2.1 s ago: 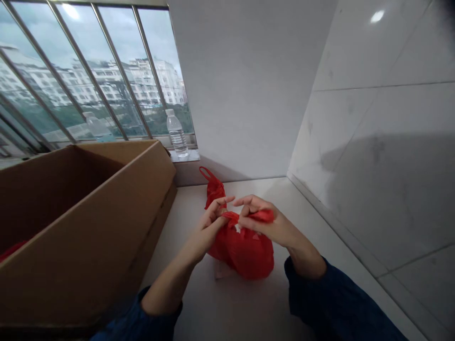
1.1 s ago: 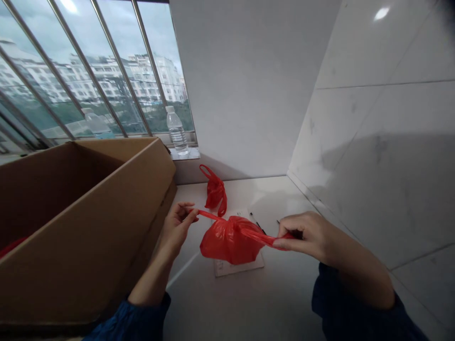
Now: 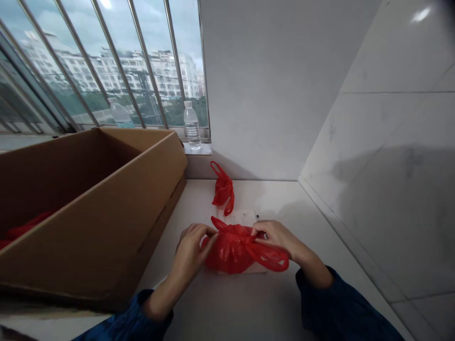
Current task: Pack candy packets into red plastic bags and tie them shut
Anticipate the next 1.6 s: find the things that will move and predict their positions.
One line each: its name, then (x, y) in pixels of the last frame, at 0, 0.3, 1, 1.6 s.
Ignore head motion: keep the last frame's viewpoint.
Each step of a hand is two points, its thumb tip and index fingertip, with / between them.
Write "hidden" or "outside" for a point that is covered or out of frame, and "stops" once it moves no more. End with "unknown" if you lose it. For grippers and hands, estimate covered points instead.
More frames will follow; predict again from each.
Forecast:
left hand: (218, 236)/(217, 236) (229, 243)/(226, 240) (238, 247)/(235, 224) (237, 250)/(234, 228)
right hand: (252, 240)/(255, 243) (253, 241)/(254, 243) (234, 261)/(233, 225) (235, 259)/(233, 229)

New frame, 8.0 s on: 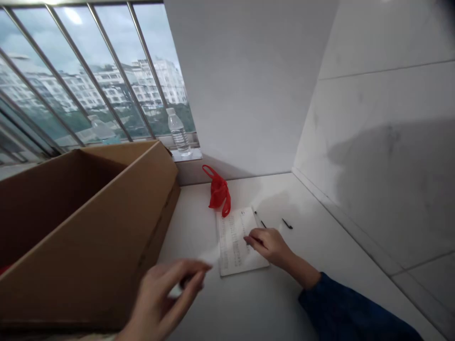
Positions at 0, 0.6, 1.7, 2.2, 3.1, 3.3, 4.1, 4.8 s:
red plastic bag: (218, 192) (217, 189) (221, 218) (228, 221) (222, 224) (225, 215) (218, 218) (225, 220)
right hand: (246, 241)/(253, 251) (251, 235)/(256, 248) (243, 210)/(241, 209) (239, 218)/(242, 219) (243, 217)/(245, 220) (254, 209)/(252, 208) (236, 222)/(229, 217) (236, 230)/(242, 233)

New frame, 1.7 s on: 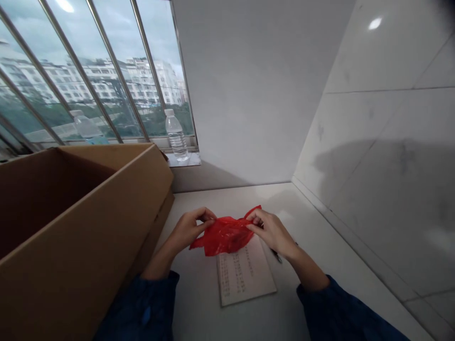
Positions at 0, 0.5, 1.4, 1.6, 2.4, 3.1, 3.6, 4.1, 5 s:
red plastic bag: (225, 236) (234, 240) (229, 246) (233, 236) (234, 248) (233, 243) (242, 246) (241, 248) (238, 263)
left hand: (214, 221)/(215, 221) (230, 232)/(230, 233) (218, 230)/(219, 230) (201, 216)/(205, 208) (226, 259)/(235, 259) (233, 266)/(230, 272) (228, 273)/(232, 261) (229, 262)/(219, 267) (235, 249)/(232, 251)
right hand: (248, 225)/(246, 224) (244, 234)/(247, 236) (249, 234)/(251, 238) (262, 226)/(261, 225) (250, 247)/(243, 242) (241, 250)/(247, 253) (246, 258)/(247, 254) (265, 269)/(258, 251) (251, 236)/(246, 235)

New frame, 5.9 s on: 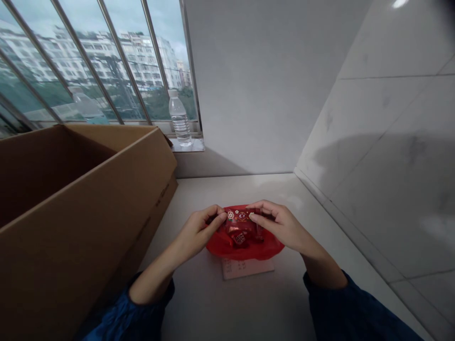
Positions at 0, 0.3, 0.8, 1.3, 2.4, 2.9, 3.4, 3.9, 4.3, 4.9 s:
red plastic bag: (245, 240) (245, 240) (245, 240) (245, 240) (242, 231) (241, 234) (240, 240) (242, 254) (242, 254) (244, 242)
red candy packet with gold lettering: (240, 221) (240, 221) (230, 225) (240, 218) (255, 250) stops
red candy packet with white label: hidden hidden hidden hidden (235, 230) (235, 231) (235, 232) (235, 231) (239, 237) (253, 225)
left hand: (228, 214)/(226, 226) (228, 214)/(226, 225) (245, 229)/(246, 244) (220, 204)/(231, 219) (216, 242)/(223, 220) (232, 228)/(231, 228) (230, 226)/(231, 226) (231, 220)/(233, 221) (228, 222)/(232, 218) (223, 243)/(217, 245)
right hand: (252, 216)/(244, 211) (252, 216)/(243, 211) (240, 230)/(235, 208) (252, 213)/(245, 213) (268, 224)/(259, 217) (260, 221)/(255, 214) (266, 213)/(260, 214) (242, 228)/(243, 224) (247, 227)/(251, 231) (264, 214)/(257, 216)

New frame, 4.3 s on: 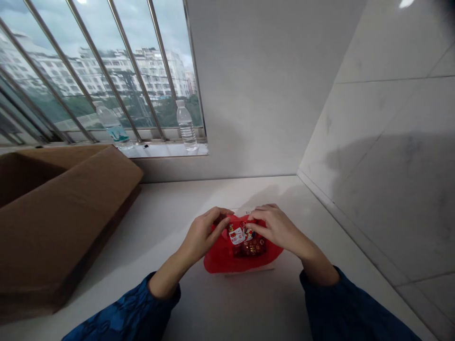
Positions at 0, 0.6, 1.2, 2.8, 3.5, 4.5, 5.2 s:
red plastic bag: (242, 249) (244, 238) (242, 238) (244, 237) (214, 225) (191, 226) (190, 225)
red candy packet with white label: (239, 233) (253, 223) (238, 228) (238, 228) (238, 228) hidden hidden
black pen: hidden hidden hidden hidden (275, 233) (275, 224) (237, 273)
white notebook with handwriting: (249, 273) (249, 273) (249, 273) (249, 273) (249, 273) (249, 273) (249, 244)
left hand: (228, 219)/(232, 215) (225, 240)/(219, 241) (212, 246)/(217, 212) (213, 249)/(219, 213) (183, 225)/(170, 198) (195, 238)/(188, 218) (196, 238)/(188, 218)
right hand: (246, 224)/(250, 228) (263, 212)/(256, 215) (261, 223)/(255, 214) (266, 230)/(262, 228) (278, 210)/(280, 211) (276, 230)/(278, 234) (226, 272)/(222, 252)

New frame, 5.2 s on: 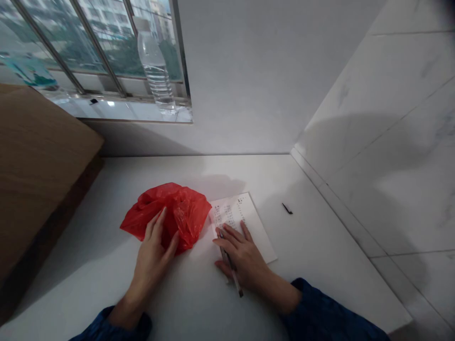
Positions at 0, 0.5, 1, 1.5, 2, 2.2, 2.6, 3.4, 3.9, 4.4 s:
black pen: (230, 263) (260, 203) (262, 200) stops
white notebook with handwriting: (242, 232) (242, 241) stops
right hand: (217, 264)/(212, 244) (249, 200)/(247, 199) (245, 203)/(244, 206) stops

